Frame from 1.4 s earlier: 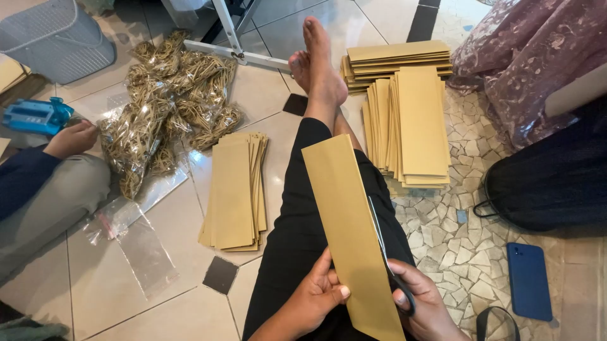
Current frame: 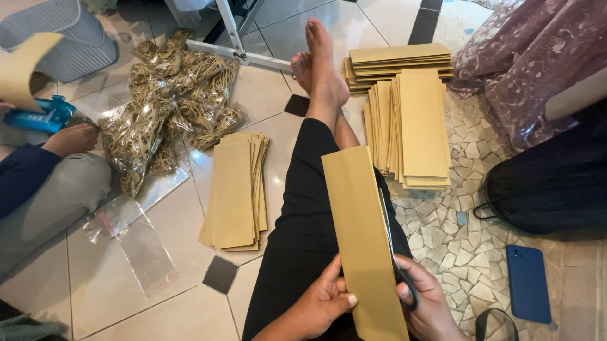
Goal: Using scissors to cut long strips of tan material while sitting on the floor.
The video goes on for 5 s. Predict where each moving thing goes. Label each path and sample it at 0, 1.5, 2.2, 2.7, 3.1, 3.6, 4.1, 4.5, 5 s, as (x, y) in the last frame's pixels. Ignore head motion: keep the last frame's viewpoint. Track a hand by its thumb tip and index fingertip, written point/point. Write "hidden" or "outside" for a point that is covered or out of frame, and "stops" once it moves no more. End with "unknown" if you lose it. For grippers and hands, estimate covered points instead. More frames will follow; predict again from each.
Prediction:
black-handled scissors: (397, 267) (403, 259) (406, 251) (409, 246) (413, 244) (416, 239) (392, 265) (321, 288) (302, 278)
folded tan paper strip: (365, 242) (370, 245) (374, 248) (377, 248) (380, 251) (382, 251) (362, 250) (303, 232) (290, 228)
folded tan paper strip: hidden hidden hidden hidden hidden hidden hidden (347, 225) (318, 224)
left hand: (357, 296)/(356, 248) (359, 299)/(360, 252) (361, 302)/(362, 254) (363, 302)/(364, 255) (366, 306)/(368, 257) (367, 308)/(369, 258) (344, 280)/(344, 245) (317, 274)/(339, 278) unknown
right hand: (401, 286)/(390, 259) (406, 279)/(396, 249) (410, 273)/(400, 243) (411, 268)/(399, 236) (415, 264)/(402, 234) (420, 262)/(406, 231) (384, 274)/(377, 249) (328, 305)/(315, 279) (316, 300)/(304, 274)

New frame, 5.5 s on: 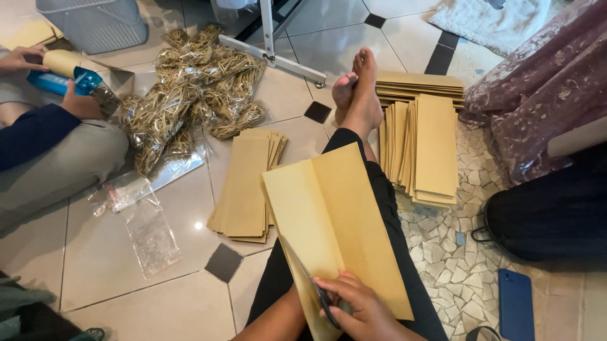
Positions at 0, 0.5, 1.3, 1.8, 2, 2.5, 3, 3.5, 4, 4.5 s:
black-handled scissors: (316, 286) (334, 282) (397, 276) (409, 268) (418, 255) (431, 238) (404, 267) (377, 287) (377, 287) (382, 294)
folded tan paper strip: (302, 232) (279, 260) (364, 246) (383, 255) (388, 255) (399, 244) (305, 180) (297, 182) (298, 179) (280, 166)
folded tan paper strip: (362, 227) (351, 209) (403, 245) stops
left hand: (310, 320)/(314, 298) (333, 256)/(324, 228) (339, 233)/(338, 208) (365, 252)/(336, 204) (372, 265)/(360, 220) (369, 289)/(372, 257) (315, 212)/(304, 189) (309, 212)/(302, 190) (309, 213)/(301, 192) (303, 219)/(291, 194)
right hand: (329, 306)/(316, 281) (340, 309)/(334, 280) (394, 303)/(394, 274) (407, 294)/(410, 260) (410, 280)/(414, 245) (424, 262)/(433, 232) (416, 297)/(404, 265) (397, 314)/(368, 287) (395, 313)/(367, 286) (406, 324)/(373, 297)

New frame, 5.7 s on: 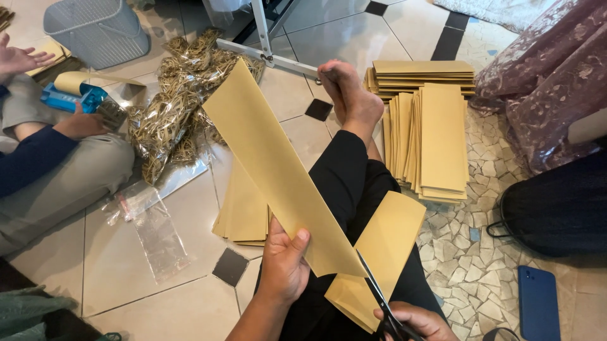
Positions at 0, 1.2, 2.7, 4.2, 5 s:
black-handled scissors: (384, 307) (385, 305) (383, 295) (395, 285) (398, 281)
folded tan paper strip: (283, 172) (294, 178) (292, 178) (323, 191) (333, 201)
left hand: (305, 230)/(290, 195) (316, 239)/(309, 207) (319, 242)/(308, 208) (337, 253)/(331, 222) (344, 261)/(340, 229)
right hand: outside/(377, 311) (404, 335)/(376, 307) (402, 327)/(379, 283) (411, 314)/(388, 272) (411, 312)/(392, 274)

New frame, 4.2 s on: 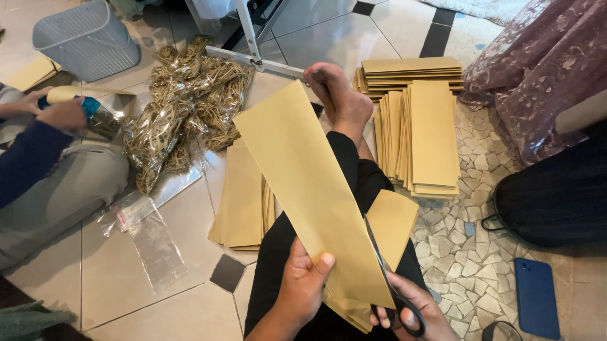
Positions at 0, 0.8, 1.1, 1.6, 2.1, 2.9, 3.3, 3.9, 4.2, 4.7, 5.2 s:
black-handled scissors: (390, 284) (393, 280) (394, 280) (396, 278) (399, 278) (405, 274) (410, 293) (407, 286) (407, 284) stops
folded tan paper strip: (313, 194) (324, 204) (329, 209) (337, 215) (346, 221) (354, 227) (343, 234) (347, 242) (351, 244) (355, 247) (360, 250)
left hand: (329, 256)/(323, 225) (336, 263)/(332, 231) (340, 266)/(335, 233) (345, 271)/(341, 238) (351, 276)/(349, 243) (358, 283)/(357, 249) (334, 268)/(341, 242) (338, 270)/(346, 247) (342, 274)/(349, 252) (348, 279)/(352, 251) (351, 282)/(358, 254)
right hand: (406, 313)/(383, 271) (406, 311)/(387, 273) (405, 309)/(387, 275) (407, 308)/(388, 273) (411, 308)/(390, 274) (416, 305)/(396, 274) (429, 328)/(400, 292) (423, 321)/(393, 288) (423, 319)/(395, 286) (424, 316)/(397, 284) (426, 312)/(397, 281)

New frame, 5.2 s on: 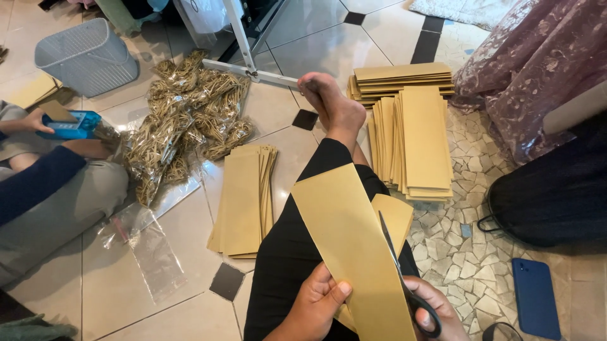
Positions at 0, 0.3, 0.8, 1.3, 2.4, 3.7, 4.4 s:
black-handled scissors: (404, 284) (403, 282) (408, 280) (413, 278) (420, 272) (428, 258) (419, 239)
folded tan paper strip: (354, 254) (354, 254) (360, 255) (371, 260) (379, 264) (373, 262) (234, 209)
left hand: (346, 286)/(352, 259) (346, 285)/(352, 258) (353, 288)/(361, 260) (359, 292)/(367, 261) (367, 299)/(375, 271) (358, 295)/(363, 269) (216, 213)/(215, 196)
right hand: (420, 314)/(392, 285) (418, 311)/(390, 284) (420, 306)/(394, 278) (422, 304)/(398, 275) (429, 295)/(412, 266) (443, 287)/(429, 256) (431, 258)/(412, 237)

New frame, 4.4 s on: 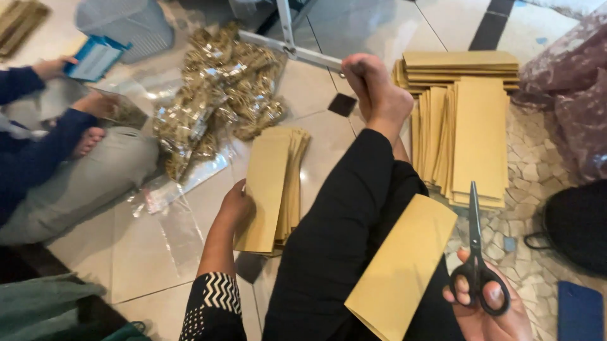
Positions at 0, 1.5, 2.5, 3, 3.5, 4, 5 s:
black-handled scissors: (476, 260) (473, 313) (502, 255) (508, 225) (414, 251) (387, 282) (417, 335)
folded tan paper strip: (263, 194) (262, 213) stops
folded tan paper strip: (402, 268) (402, 268) (425, 280) (430, 259) (382, 238) (384, 236) (299, 175)
left hand: (245, 197)/(244, 179) (456, 325)/(464, 306) (397, 318)/(407, 285) (379, 320)/(385, 278) (362, 314)/(364, 267) (359, 299)/(362, 275) (327, 247)/(313, 214)
right hand: (492, 286)/(466, 255) outside/(465, 303) (492, 290)/(499, 246) (490, 255)/(502, 219) (405, 275)/(410, 248) (385, 304)/(387, 276) outside/(399, 330)

